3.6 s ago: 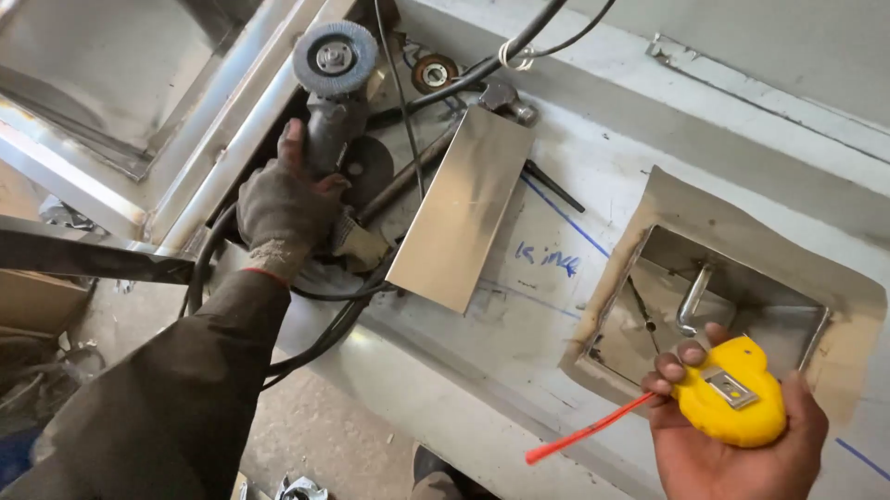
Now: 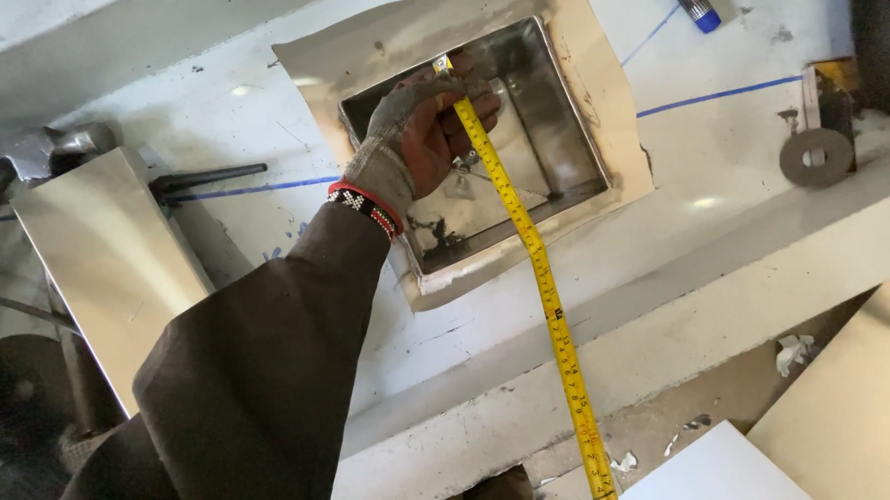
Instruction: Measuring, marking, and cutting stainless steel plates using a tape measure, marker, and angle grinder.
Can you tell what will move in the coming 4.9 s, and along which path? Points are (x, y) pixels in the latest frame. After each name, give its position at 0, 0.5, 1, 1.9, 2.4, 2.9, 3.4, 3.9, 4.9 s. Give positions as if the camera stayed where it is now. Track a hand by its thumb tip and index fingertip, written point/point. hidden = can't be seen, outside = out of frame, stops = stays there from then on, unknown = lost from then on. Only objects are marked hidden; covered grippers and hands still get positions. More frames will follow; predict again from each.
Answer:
yellow tape measure: (559, 326) (557, 322) outside outside (328, 415) (324, 247) (294, 170) (295, 117) outside
rectangular steel plate: (111, 271) (111, 271) (111, 271) (128, 241) (213, 309) (275, 290) (216, 227) (249, 209) (230, 249)
left hand: (453, 89)/(467, 68) (454, 86)/(467, 66) (485, 238)/(499, 218) (91, 410)/(11, 370) (227, 464)/(197, 398) (65, 396)/(84, 332) (121, 292)/(87, 265) (123, 294)/(90, 285) (210, 141)/(214, 136)

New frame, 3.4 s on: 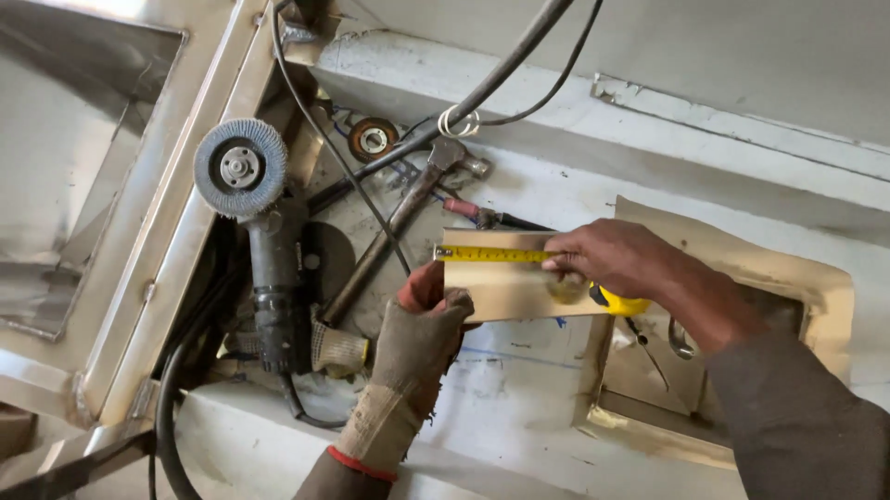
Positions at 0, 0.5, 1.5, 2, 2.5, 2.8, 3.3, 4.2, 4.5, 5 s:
yellow tape measure: (620, 297) (635, 264) (757, 238) (772, 239) (768, 240) (749, 245) stops
rectangular steel plate: (517, 275) (523, 270) (500, 286) stops
blue marker pen: outside outside outside outside (665, 241) (618, 213) (612, 193) (594, 204) (600, 222) (569, 239)
blue marker cap: outside outside outside outside (646, 201) (604, 183) (600, 176) (579, 182) (574, 185) (560, 202)
left hand: (481, 288)/(460, 251) (447, 274)/(434, 254) (566, 232)/(567, 230) (565, 235)/(571, 230) (561, 231)/(555, 233) (557, 232)/(549, 233) (559, 231)/(549, 235) (562, 234)/(551, 237) (559, 230)/(548, 219) (541, 208)/(529, 189)
right hand: (554, 262)/(555, 281) (613, 247)/(605, 235) (768, 239)/(770, 227) outside (651, 212)/(629, 214) (612, 182)/(590, 198) (592, 183)/(589, 190) (586, 182)/(574, 202) (584, 200)/(569, 199) (563, 242)/(565, 242)

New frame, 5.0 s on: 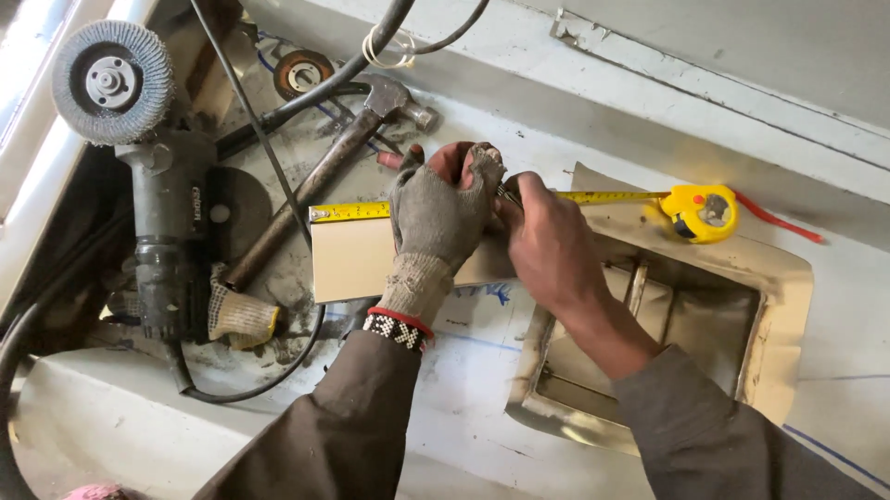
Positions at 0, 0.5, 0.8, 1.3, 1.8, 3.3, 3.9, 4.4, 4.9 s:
yellow tape measure: (701, 212) (694, 210) (669, 199) (657, 197) (608, 195) (650, 198) (635, 199) stops
blue marker pen: (510, 197) (522, 229) (523, 232) (571, 138) (629, 72) (582, 195) (559, 178) stops
blue marker cap: (505, 155) (489, 173) (481, 183) (544, 119) (599, 63) (606, 60) stops
left hand: (482, 160)/(471, 137) (466, 158)/(473, 148) (470, 154)/(476, 150) (481, 156)/(478, 140) (485, 187)/(482, 172) (479, 180)/(482, 190) (483, 185)/(479, 182) stops
right hand: (503, 201)/(508, 203) (507, 197)/(506, 221) (524, 235)/(534, 224) (536, 137)/(554, 121) (594, 88)/(623, 31) (577, 207)/(569, 157) (519, 170)/(527, 178) stops

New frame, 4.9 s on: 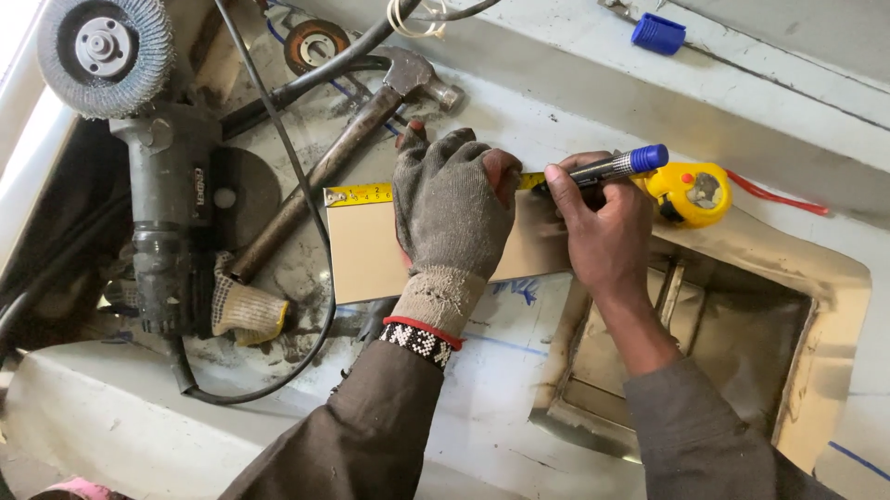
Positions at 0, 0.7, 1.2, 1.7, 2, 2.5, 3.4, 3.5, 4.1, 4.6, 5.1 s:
yellow tape measure: (690, 194) (715, 191) (688, 198) (704, 229) (706, 233) (706, 246) (728, 271) (725, 275) (567, 255) stops
blue marker pen: (608, 168) (680, 174) (681, 188) (700, 221) (697, 226) (694, 242) (654, 251) (649, 259) (637, 269) stops
left hand: (516, 172)/(511, 171) (515, 171)/(511, 176) (515, 173)/(510, 198) (536, 232)/(539, 227) (531, 240)/(538, 224) (531, 250)/(555, 237) (546, 246)/(557, 235) stops
right hand: (557, 160)/(562, 167) (626, 159)/(623, 150) (688, 220)/(669, 156) (709, 251)/(681, 191) (710, 256)/(683, 192) (699, 264)/(683, 211) (594, 249)/(600, 247) (593, 254)/(596, 250) (586, 262)/(583, 259) stops

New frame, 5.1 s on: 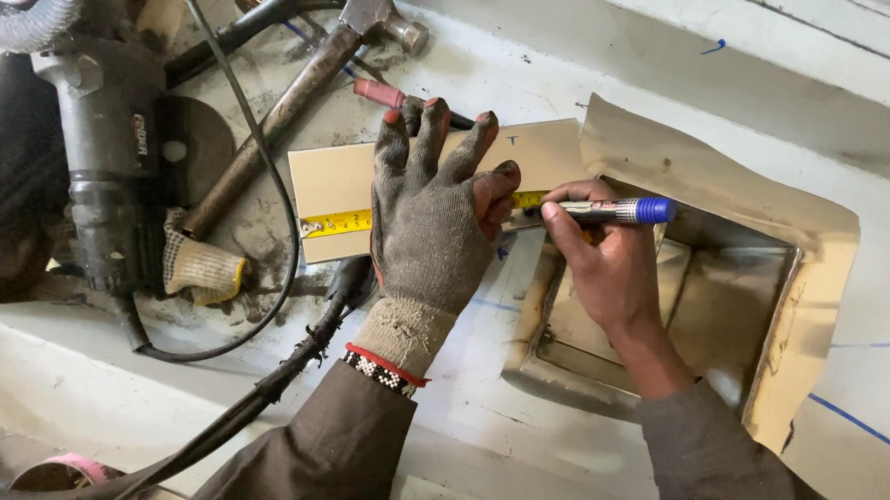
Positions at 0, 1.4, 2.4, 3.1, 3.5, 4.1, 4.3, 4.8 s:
yellow tape measure: (526, 200) (568, 210) (720, 229) (641, 216) (820, 186) (819, 200) stops
blue marker pen: (605, 211) (611, 243) (872, 227) (732, 256) outside outside outside outside
left hand: (509, 192)/(516, 184) (533, 184)/(523, 187) (723, 199)/(857, 118) (810, 235)/(779, 36) outside outside outside outside
right hand: (550, 208)/(547, 208) (604, 264)/(622, 218) (774, 239)/(874, 187) (666, 239)/(722, 213) outside outside outside outside

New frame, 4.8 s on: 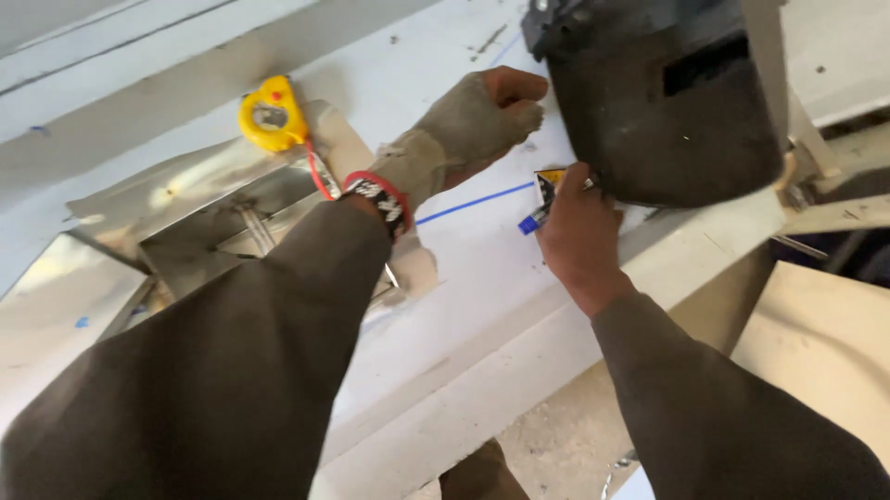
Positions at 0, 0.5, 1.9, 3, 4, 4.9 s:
blue marker pen: (545, 212) (583, 264) (154, 470) (176, 460) (182, 455) (175, 450)
yellow and black try square: (553, 185) (523, 241) (113, 377) (121, 377) (126, 377) (108, 379)
left hand: (532, 112)/(547, 92) (341, 179)/(364, 156) (11, 374)/outside (15, 380)/outside (20, 376)/outside (17, 378)/outside
right hand: (548, 216)/(576, 182) (490, 272)/(546, 239) (116, 469)/(152, 449) (157, 475)/(177, 441) (167, 462)/(182, 436) (175, 433)/(191, 422)

